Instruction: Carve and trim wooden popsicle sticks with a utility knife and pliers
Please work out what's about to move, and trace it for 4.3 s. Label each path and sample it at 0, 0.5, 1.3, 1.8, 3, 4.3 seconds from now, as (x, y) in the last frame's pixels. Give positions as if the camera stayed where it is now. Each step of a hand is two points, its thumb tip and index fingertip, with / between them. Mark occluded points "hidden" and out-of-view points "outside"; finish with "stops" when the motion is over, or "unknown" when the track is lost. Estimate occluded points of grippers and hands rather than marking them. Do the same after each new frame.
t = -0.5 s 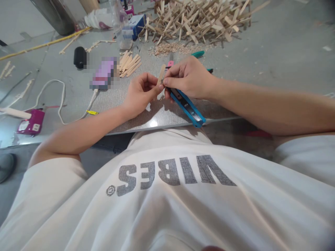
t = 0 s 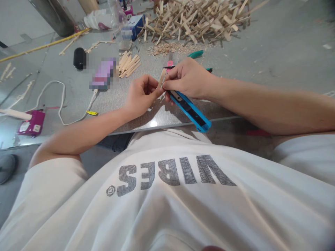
blue utility knife: (187, 107) (187, 106) (187, 104) (186, 105) (191, 68) hidden
wooden popsicle stick: (161, 81) (161, 80) (161, 81) (161, 79) (154, 75) (157, 78)
left hand: (165, 89)/(157, 90) (166, 87)/(156, 90) (166, 88)/(158, 89) (164, 85)/(157, 85) (160, 77)/(151, 84) (159, 87)/(154, 87)
right hand: (161, 89)/(163, 94) (154, 90)/(164, 92) (152, 93)/(164, 90) (154, 91)/(165, 90) (196, 29)/(194, 46) unknown

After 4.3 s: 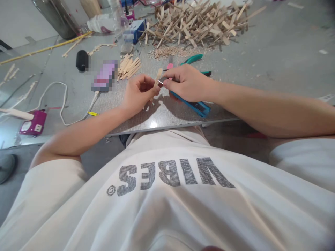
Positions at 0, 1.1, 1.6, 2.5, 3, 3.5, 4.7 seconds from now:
blue utility knife: hidden (189, 104) (192, 102) (193, 98) (193, 101) (188, 106) (189, 103)
wooden popsicle stick: (158, 80) (159, 86) (159, 89) (160, 87) (160, 87) (160, 84) (159, 82)
left hand: (159, 89)/(154, 89) (158, 94)/(154, 95) (158, 95)/(154, 96) (162, 93)/(156, 94) (160, 94)/(155, 94) (159, 93)/(154, 92) (162, 89)/(155, 91)

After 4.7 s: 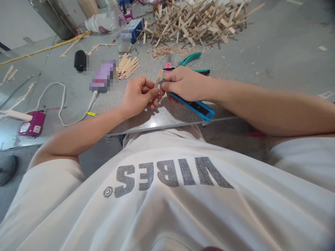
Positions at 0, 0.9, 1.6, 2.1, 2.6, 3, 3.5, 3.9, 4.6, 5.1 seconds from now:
blue utility knife: (187, 102) (186, 100) (189, 102) (188, 106) (188, 104) (183, 101) (183, 101) (183, 100) (185, 81) (183, 83)
wooden popsicle stick: (158, 82) (156, 80) (158, 82) (158, 83) (160, 81) (156, 80) (155, 78) (156, 84) (155, 88) (154, 90)
left hand: (161, 88)/(153, 90) (158, 86)/(151, 87) (162, 87)/(153, 91) (161, 91)/(153, 91) (159, 87)/(154, 89) (158, 85)/(153, 85) (163, 87)/(153, 87) (159, 88)/(155, 80) (149, 90)/(147, 95) (148, 93)/(149, 96)
right hand: (158, 93)/(165, 95) (156, 90)/(163, 94) (164, 92)/(169, 97) (165, 93)/(168, 99) (162, 90)/(166, 97) (156, 83)/(165, 91) (156, 87)/(166, 93) (155, 88)/(162, 93) (162, 91)/(169, 90) (160, 93)/(165, 95)

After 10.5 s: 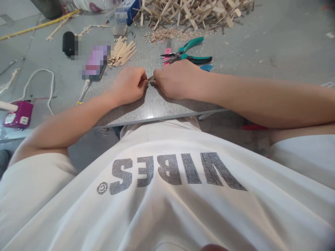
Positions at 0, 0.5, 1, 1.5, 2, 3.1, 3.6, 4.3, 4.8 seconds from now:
blue utility knife: (182, 75) (182, 75) (184, 69) (185, 70) (186, 70) (187, 85) (185, 85) (183, 85) (190, 86)
wooden popsicle stick: (151, 79) (150, 78) (148, 75) (152, 80) (153, 83) (148, 95) (150, 96) (151, 97) (153, 96)
left hand: (144, 83)/(146, 85) (146, 82)/(145, 85) (144, 79)/(141, 82) (152, 78)/(146, 80) (147, 87)/(146, 87) (151, 118)/(144, 106) (156, 120)/(152, 109) (156, 119)/(155, 107) (157, 117)/(157, 108)
right hand: (154, 83)/(160, 81) (157, 83)/(160, 82) (158, 82)/(163, 79) (159, 77)/(164, 80) (160, 82)/(171, 86) (157, 86)/(167, 93) (154, 92)/(166, 100) (153, 91)/(163, 96) (161, 95)/(171, 100)

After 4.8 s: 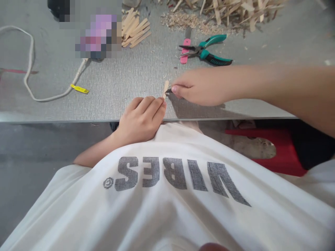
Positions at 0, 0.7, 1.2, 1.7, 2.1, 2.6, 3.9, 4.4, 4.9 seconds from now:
blue utility knife: (206, 88) (205, 87) (208, 89) (210, 91) (212, 92) (211, 92) hidden (206, 68) (198, 73)
wooden popsicle stick: (165, 92) (165, 91) (165, 90) (163, 90) (164, 91) (165, 91) (163, 84) (162, 38) (172, 16)
left hand: (166, 117)/(166, 106) (163, 114)/(166, 107) (163, 112)/(165, 105) (163, 113)/(165, 103) (163, 114)/(166, 106) (163, 116)/(167, 105) (166, 120)/(166, 99) (170, 46)/(161, 71) (180, 21)/(163, 53)

